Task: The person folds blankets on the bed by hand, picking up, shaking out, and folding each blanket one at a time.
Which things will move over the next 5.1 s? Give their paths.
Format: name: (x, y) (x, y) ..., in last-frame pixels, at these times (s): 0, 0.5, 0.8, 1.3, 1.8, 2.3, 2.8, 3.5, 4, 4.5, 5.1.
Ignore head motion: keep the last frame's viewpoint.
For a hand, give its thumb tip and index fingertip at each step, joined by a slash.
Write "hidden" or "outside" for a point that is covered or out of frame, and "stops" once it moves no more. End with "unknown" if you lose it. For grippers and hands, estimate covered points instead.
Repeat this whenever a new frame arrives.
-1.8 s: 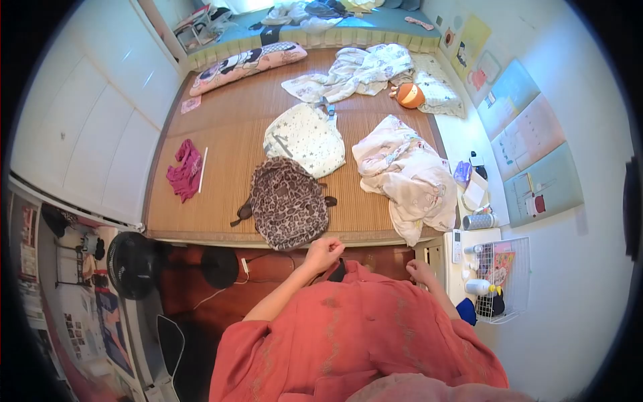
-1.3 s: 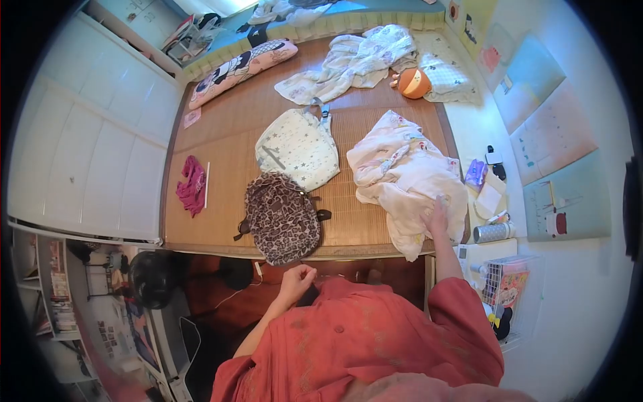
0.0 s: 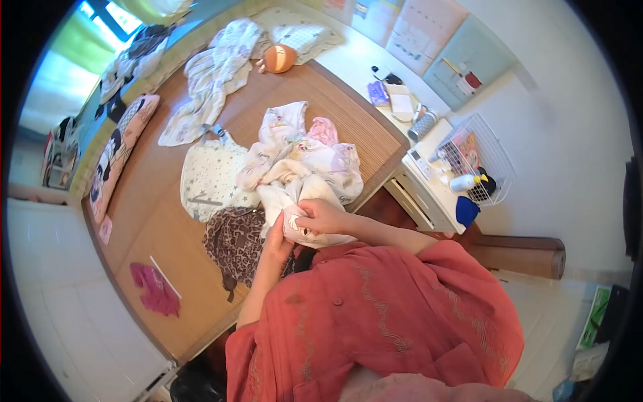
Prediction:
pale pink cartoon-print blanket: (299, 176) (302, 167) (275, 181) (262, 135) (287, 139) (265, 214) (242, 246) (208, 286) (235, 249) (236, 240) (233, 202)
left hand: (280, 212)/(293, 209) (251, 186)/(243, 176) (192, 211)/(192, 204) (114, 232)/(117, 230) (175, 274)/(170, 273) (231, 296)/(223, 296) (210, 301)/(207, 297) (278, 222)/(231, 213) (274, 239)/(269, 236) (268, 226)/(264, 217) (139, 253)/(140, 241)
right hand: (298, 221)/(296, 218) (344, 173)/(354, 150) (331, 170)/(332, 171) (358, 2)/(348, 0) (388, 104)/(392, 106) (371, 138)/(372, 140) (374, 74)/(361, 77) (275, 165)/(249, 163) (373, 81)/(338, 77) (378, 89)/(335, 81) (421, 48)/(399, 43)

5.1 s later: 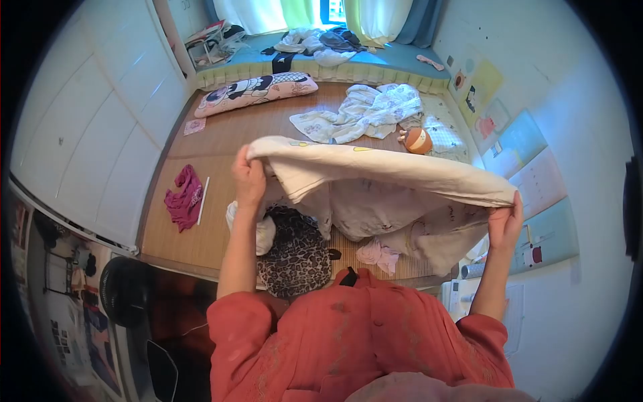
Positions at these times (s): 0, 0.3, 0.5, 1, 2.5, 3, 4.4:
pale pink cartoon-print blanket: (377, 186) (366, 215) (356, 230) (357, 227) (317, 232) (312, 238) (331, 181)
left hand: (260, 155)/(266, 151) (306, 172)/(309, 172) (350, 209)/(347, 209) (350, 250)/(347, 258) (223, 228)/(227, 215) (225, 234)/(230, 227) (180, 190)/(164, 180)
right hand: (517, 194)/(507, 183) (439, 210)/(423, 202) (390, 210)/(374, 209) (395, 201)/(384, 195) (435, 205)/(424, 199) (431, 208)/(421, 203) (504, 198)/(498, 193)

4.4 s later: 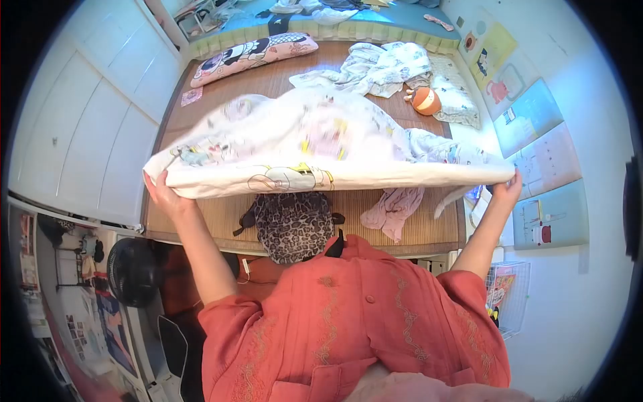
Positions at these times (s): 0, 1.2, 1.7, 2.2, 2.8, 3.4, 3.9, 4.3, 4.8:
pale pink cartoon-print blanket: (321, 146) (363, 184) (356, 188) (342, 205) (325, 197) (320, 197) (276, 180) (275, 191) (279, 186)
left hand: (165, 169)/(149, 161) (135, 228)/(123, 225) (255, 158)/(238, 155) (261, 229)/(258, 238) (233, 219)/(233, 217) (239, 223)/(239, 224) (231, 231)/(235, 226) (224, 228)/(234, 228) (213, 207)/(221, 204)
right hand: (517, 170)/(510, 163) (553, 220)/(558, 218) (459, 159)/(469, 155) (434, 232)/(433, 241) (461, 203)/(459, 202) (451, 187)/(453, 185) (259, 212)/(252, 206) (335, 207)/(340, 205) (341, 187)/(344, 190)

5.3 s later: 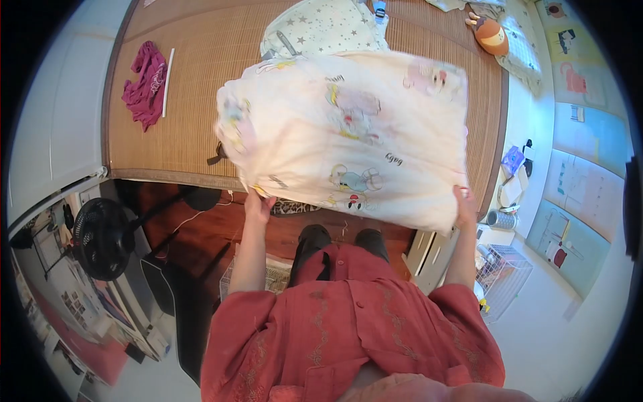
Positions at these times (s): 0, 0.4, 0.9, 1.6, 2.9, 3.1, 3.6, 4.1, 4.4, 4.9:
pale pink cartoon-print blanket: (352, 136) (345, 142) (326, 133) (312, 133) (264, 136) (259, 139) (313, 144) (393, 119) (481, 74) (503, 124)
left hand: (243, 181)/(255, 177) (270, 181)/(263, 181) (290, 170)/(274, 154) (330, 180)/(329, 156) (263, 162)/(280, 158) (260, 162)/(293, 155) (364, 148)/(383, 147) (455, 136)/(454, 137) (552, 141)/(547, 122) (422, 177)/(424, 159)
right hand: (454, 187)/(456, 184) (432, 194)/(435, 191) (355, 188)/(358, 170) (362, 165)/(368, 157) (311, 140)/(311, 135) (325, 125)/(288, 135) (400, 154)/(376, 113) (501, 212)/(511, 163) (562, 198)/(579, 178) (515, 170)/(530, 162)

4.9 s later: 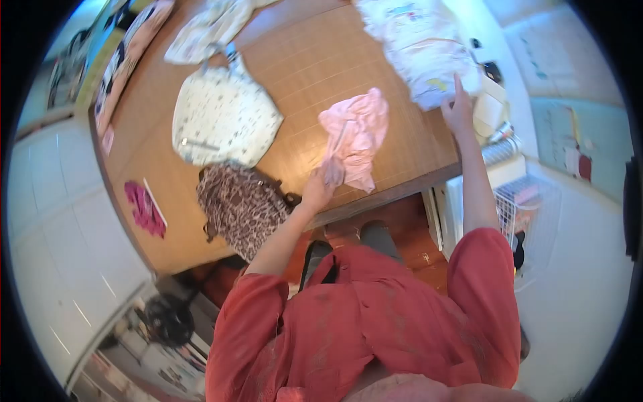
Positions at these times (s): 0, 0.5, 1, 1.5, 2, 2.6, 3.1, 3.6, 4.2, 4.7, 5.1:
white floral blanket: (209, 28) (209, 28) (209, 28) (209, 28) (209, 28) (230, 12) (253, 65) (252, 113) (183, 226) (200, 250) (186, 269)
leopard-print backpack: (241, 208) (232, 210) (172, 200) stops
white star-print bag: (225, 116) (225, 116) (210, 125) (185, 119) (156, 126) stops
light pink garment: (354, 134) (339, 142) (373, 114) (383, 114) stops
left hand: (334, 182)/(327, 163) (276, 227)/(276, 217) (245, 173)/(241, 155) (228, 135)/(220, 124) (222, 128)/(208, 126) (222, 127)/(207, 126) (223, 126)/(208, 126) (262, 191)/(246, 181) (202, 225)/(213, 199) (207, 362)/(188, 340) (234, 327)/(232, 304)
right hand: (443, 99)/(454, 75) (337, 164)/(322, 149) (344, 132)/(343, 112) (318, 127)/(319, 106) (265, 72)/(262, 60) (230, 44)/(228, 40) (280, 116)/(283, 111) (289, 227)/(290, 222) (244, 301)/(235, 288) (289, 187)/(302, 185) (166, 183)/(171, 159)

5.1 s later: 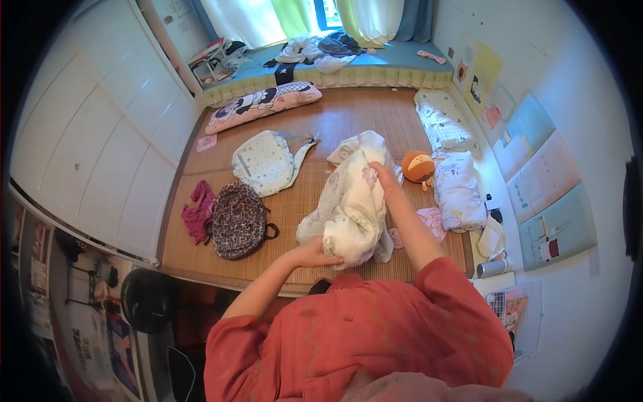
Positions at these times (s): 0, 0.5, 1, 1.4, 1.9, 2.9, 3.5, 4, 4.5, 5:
white floral blanket: (352, 201) (354, 217) (349, 213) (355, 225) (347, 213) (320, 216) (320, 223) (309, 214) (309, 218) (328, 228)
left hand: (339, 261)/(346, 247) (331, 202)/(345, 202) (370, 232)/(372, 211) (346, 224)/(342, 230) (362, 221)/(355, 236) (352, 276)/(350, 275) (286, 242)/(274, 233) (276, 230)/(274, 232) (240, 282)/(241, 282) (283, 234)/(270, 229)
right hand: (372, 164)/(365, 163) (402, 214)/(396, 192) (417, 218)/(418, 205) (430, 228)/(425, 212) (382, 218)/(376, 214) (393, 204)/(384, 205) (391, 239)/(390, 250) (381, 202)/(387, 206) (480, 210)/(475, 207) (436, 245)/(432, 248)

